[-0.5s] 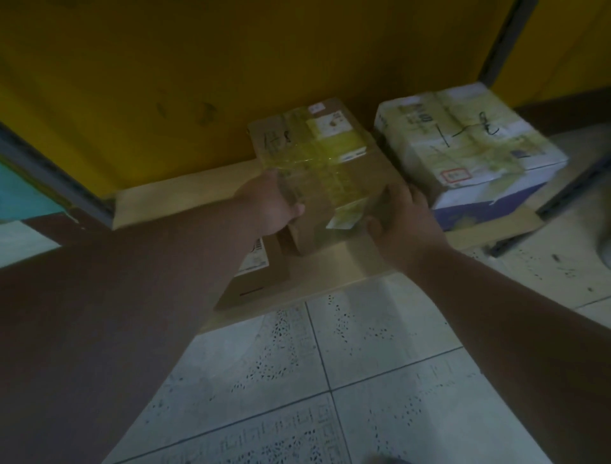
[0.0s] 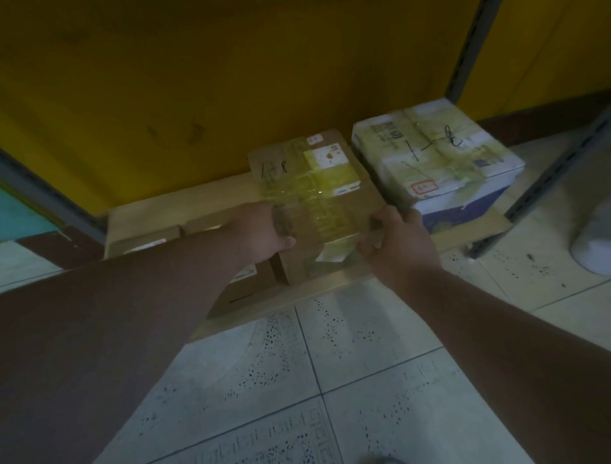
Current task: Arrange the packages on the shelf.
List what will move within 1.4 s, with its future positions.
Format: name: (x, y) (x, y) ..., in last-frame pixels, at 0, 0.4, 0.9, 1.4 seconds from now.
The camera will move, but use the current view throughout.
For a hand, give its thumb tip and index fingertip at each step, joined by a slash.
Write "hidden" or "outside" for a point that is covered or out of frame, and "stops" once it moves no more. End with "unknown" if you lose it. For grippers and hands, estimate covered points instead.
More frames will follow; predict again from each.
brown cardboard box with yellow tape: (313, 202) (316, 206) (336, 219) (336, 219)
left hand: (298, 239)/(284, 222) (299, 246)/(287, 207) (411, 181)/(408, 151) (421, 194)/(413, 168)
right hand: (361, 236)/(375, 215) (376, 242)/(380, 217) (474, 201)/(486, 165) (486, 190)/(499, 160)

